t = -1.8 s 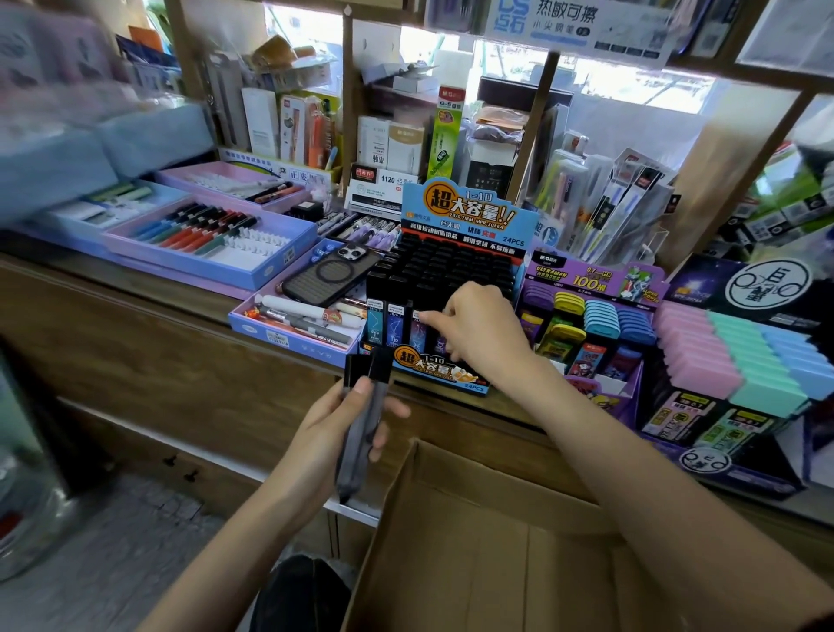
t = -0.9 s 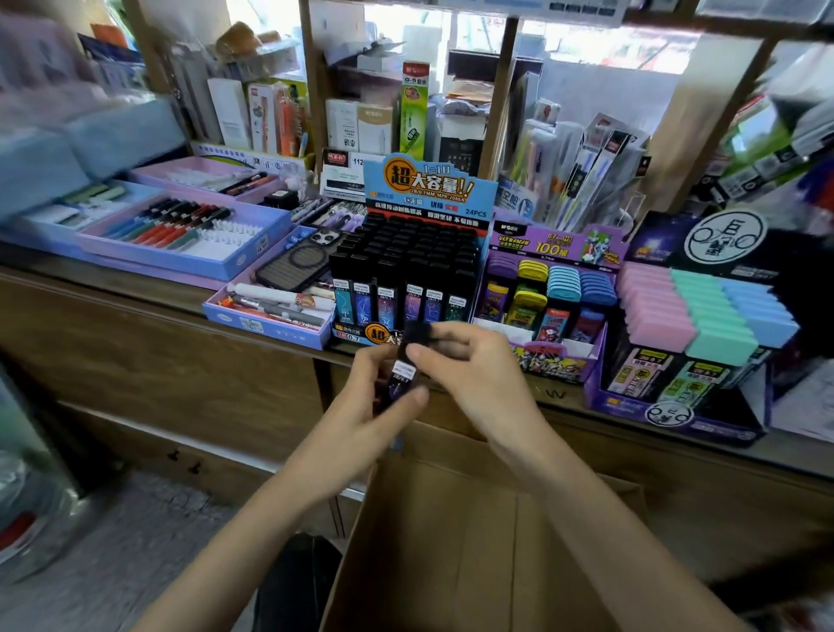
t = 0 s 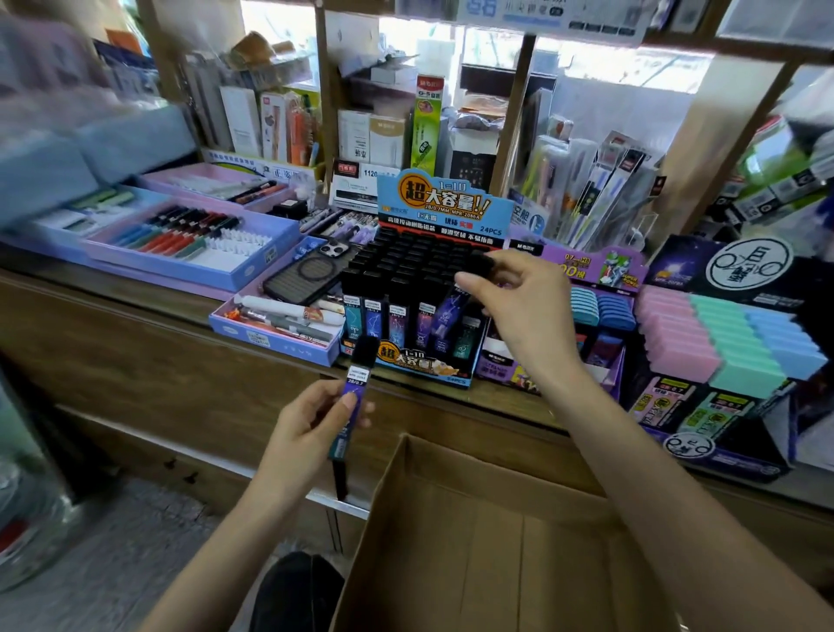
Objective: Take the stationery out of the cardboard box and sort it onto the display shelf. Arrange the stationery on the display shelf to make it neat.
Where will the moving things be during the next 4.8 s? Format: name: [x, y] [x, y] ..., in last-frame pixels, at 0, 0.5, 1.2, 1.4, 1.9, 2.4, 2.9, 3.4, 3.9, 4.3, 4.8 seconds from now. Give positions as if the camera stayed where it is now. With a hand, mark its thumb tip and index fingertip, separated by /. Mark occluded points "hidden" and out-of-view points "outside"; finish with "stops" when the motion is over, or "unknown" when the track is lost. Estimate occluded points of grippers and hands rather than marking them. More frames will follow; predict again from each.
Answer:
purple pencil lead case with black cap: [455, 302] [423, 325] stops
purple pencil lead case with black cap: [352, 395] [331, 401] [409, 382] [434, 389] [442, 327] stops
left hand: [353, 399]/[367, 395] [333, 404]/[349, 399] [406, 386]/[422, 384] [434, 400]/[446, 385] [380, 322]/[354, 281] [378, 322]/[353, 283] [378, 327]/[359, 282] [370, 255]/[365, 246] [383, 228]/[397, 223] [380, 242]/[385, 224] [406, 245]/[409, 234]
right hand: [456, 274]/[460, 263] [417, 303]/[424, 296] [423, 358]/[424, 348] [444, 366]/[447, 358] [449, 312]/[455, 290] [460, 308]/[463, 291] [448, 333]/[449, 353] [456, 290]/[500, 266] [467, 247]/[492, 243] [461, 247]/[491, 225] [418, 254]/[416, 238]

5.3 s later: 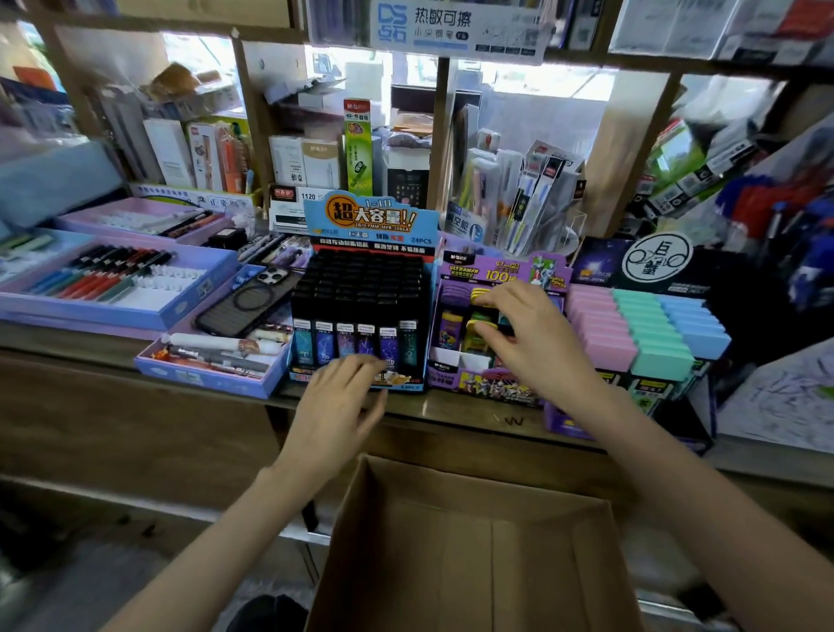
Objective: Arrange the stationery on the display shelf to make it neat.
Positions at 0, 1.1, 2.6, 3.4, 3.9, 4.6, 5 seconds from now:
left hand: [378, 397]/[381, 371] [472, 384]/[479, 360] [390, 408]/[392, 380] [400, 404]/[402, 389] [472, 374]/[478, 346] [582, 436]/[583, 415] [582, 441]/[592, 410]
right hand: [476, 323]/[475, 301] [534, 274]/[514, 268] [446, 389]/[441, 366] [435, 383]/[429, 377] [526, 382]/[519, 351] [672, 431]/[671, 414] [629, 436]/[636, 436]

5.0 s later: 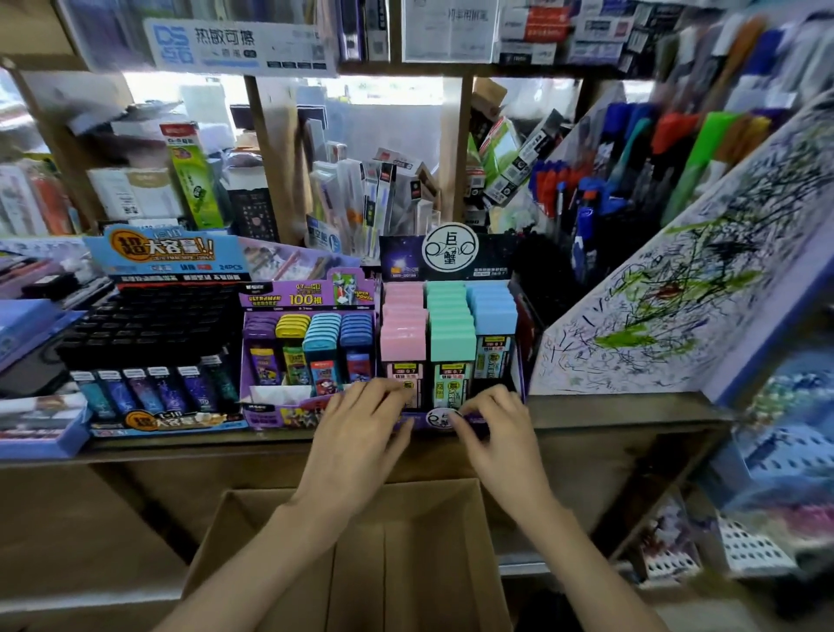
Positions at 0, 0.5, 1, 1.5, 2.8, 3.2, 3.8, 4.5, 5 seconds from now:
left hand: [402, 431]/[407, 400] [442, 318]/[429, 290] [431, 303]/[428, 276] [438, 311]/[428, 279] [397, 356]/[388, 322] [403, 359]/[391, 325] [403, 355]/[393, 344] [392, 360]/[386, 352] [390, 366]/[384, 344]
right hand: [451, 417]/[459, 415] [499, 285]/[503, 267] [506, 298]/[504, 282] [501, 302]/[499, 282] [430, 285]/[416, 270] [406, 305]/[405, 291] [389, 315]/[385, 289] [451, 356]/[458, 357] [458, 360]/[460, 322]

